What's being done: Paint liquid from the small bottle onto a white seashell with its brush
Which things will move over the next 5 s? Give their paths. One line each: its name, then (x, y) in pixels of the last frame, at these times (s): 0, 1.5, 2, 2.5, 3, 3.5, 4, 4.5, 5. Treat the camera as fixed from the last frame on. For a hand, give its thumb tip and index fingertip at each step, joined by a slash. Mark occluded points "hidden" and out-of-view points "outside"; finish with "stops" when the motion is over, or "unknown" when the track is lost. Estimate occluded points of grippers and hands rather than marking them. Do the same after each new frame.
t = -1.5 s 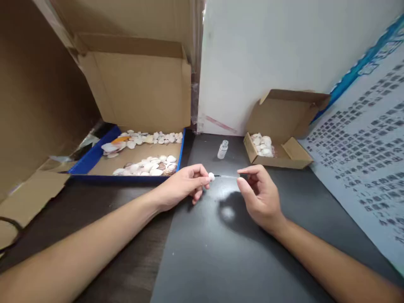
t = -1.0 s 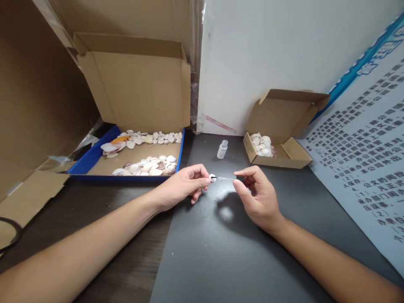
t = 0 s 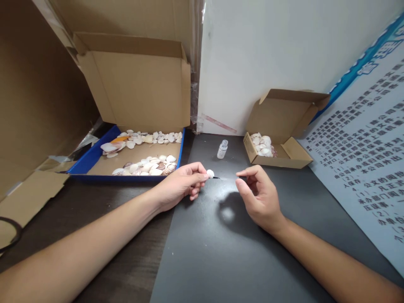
small white seashell: (210, 174) (213, 184) stops
left hand: (214, 175)/(204, 179) (218, 185)/(208, 188) (216, 185)/(207, 188) (215, 184)/(206, 187) (214, 184)/(205, 187) (216, 184)/(207, 187) stops

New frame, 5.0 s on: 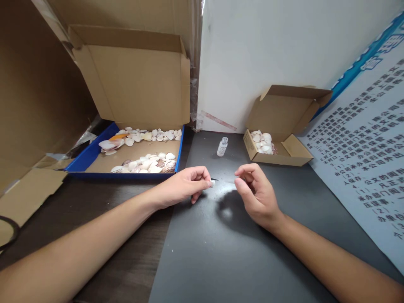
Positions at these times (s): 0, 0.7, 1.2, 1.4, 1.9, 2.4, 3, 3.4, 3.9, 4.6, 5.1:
small white seashell: (211, 183) (211, 175) (210, 174) (210, 175) (212, 178) (212, 179) (212, 181) (212, 182) (212, 180) stops
left hand: (217, 183)/(208, 186) (215, 176)/(203, 179) (215, 176)/(203, 179) (214, 177)/(204, 179) (217, 180)/(207, 183) (217, 181)/(208, 184) (217, 182)/(207, 185) (217, 183)/(207, 186) (216, 181)/(207, 184) stops

